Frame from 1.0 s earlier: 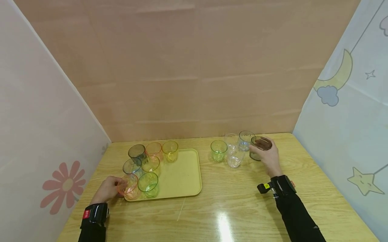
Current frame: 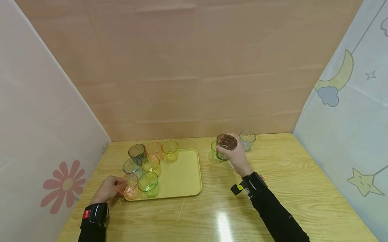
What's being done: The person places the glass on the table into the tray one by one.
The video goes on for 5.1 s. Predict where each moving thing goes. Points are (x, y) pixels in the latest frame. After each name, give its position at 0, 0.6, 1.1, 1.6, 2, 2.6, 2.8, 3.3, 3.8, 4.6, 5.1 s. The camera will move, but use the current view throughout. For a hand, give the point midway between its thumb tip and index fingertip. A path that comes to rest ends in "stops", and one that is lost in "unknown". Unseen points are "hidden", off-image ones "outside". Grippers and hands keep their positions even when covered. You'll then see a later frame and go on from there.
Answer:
dark gray glass: (226, 147) (203, 154) (187, 159) (177, 162) (171, 165) stops
right hand: (224, 142) (200, 152) (185, 156) (174, 163) (170, 165) (168, 166) (169, 165) (174, 169) (185, 164) (219, 152) (240, 151)

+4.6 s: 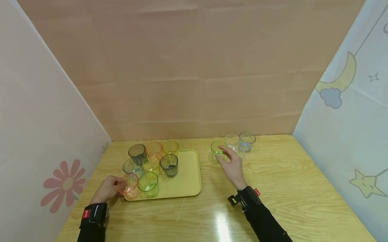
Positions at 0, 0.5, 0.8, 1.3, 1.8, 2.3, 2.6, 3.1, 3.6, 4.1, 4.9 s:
clear glass: (235, 158) (235, 158) (234, 158) (235, 158) (236, 157) (236, 155) (237, 155) (228, 156) (212, 158) (204, 162) (188, 174)
right hand: (220, 152) (240, 151) (240, 154) (240, 155) (240, 156) (238, 153) (237, 152) (227, 153) (212, 156) (203, 161) (184, 174)

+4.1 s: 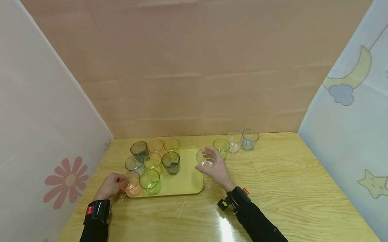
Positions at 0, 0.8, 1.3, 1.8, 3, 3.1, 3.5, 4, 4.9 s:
clear glass: (206, 160) (189, 172) (180, 175) (173, 177) (170, 180) stops
right hand: (204, 159) (185, 172) (179, 178) (173, 183) (182, 182) (187, 179) (206, 161) (229, 150) (225, 149)

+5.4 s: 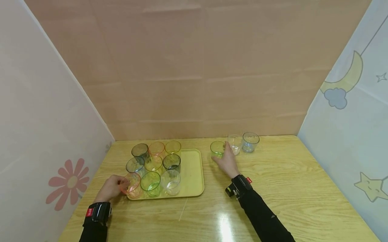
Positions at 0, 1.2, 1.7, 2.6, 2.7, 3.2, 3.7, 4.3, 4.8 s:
green glass: (218, 151) (210, 151) (202, 149) (192, 149) stops
right hand: (223, 150) (208, 149) (200, 146) (191, 148) (190, 148) (190, 148) (190, 149) (194, 150) (201, 152)

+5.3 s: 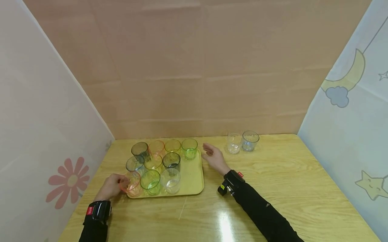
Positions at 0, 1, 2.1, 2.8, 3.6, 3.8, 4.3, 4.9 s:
clear glass: (235, 143) (235, 143) (228, 141) (226, 142) (219, 143) (213, 146) (202, 155) (191, 161)
right hand: (206, 150) (240, 139) (234, 138) (231, 141) (218, 142) (213, 145) (200, 154) (190, 162)

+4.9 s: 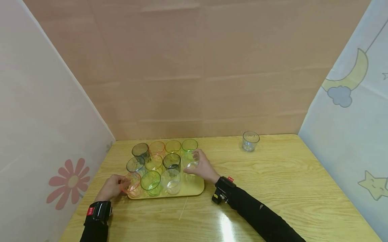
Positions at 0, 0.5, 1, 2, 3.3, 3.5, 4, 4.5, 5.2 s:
light blue glass: (250, 141) (250, 141) (250, 141) (250, 141) (249, 141) (249, 140) (250, 140) (242, 142) (228, 151)
right hand: (190, 163) (192, 163) (193, 163) (227, 142) (254, 137) (254, 137) (252, 135) (242, 138) (228, 148)

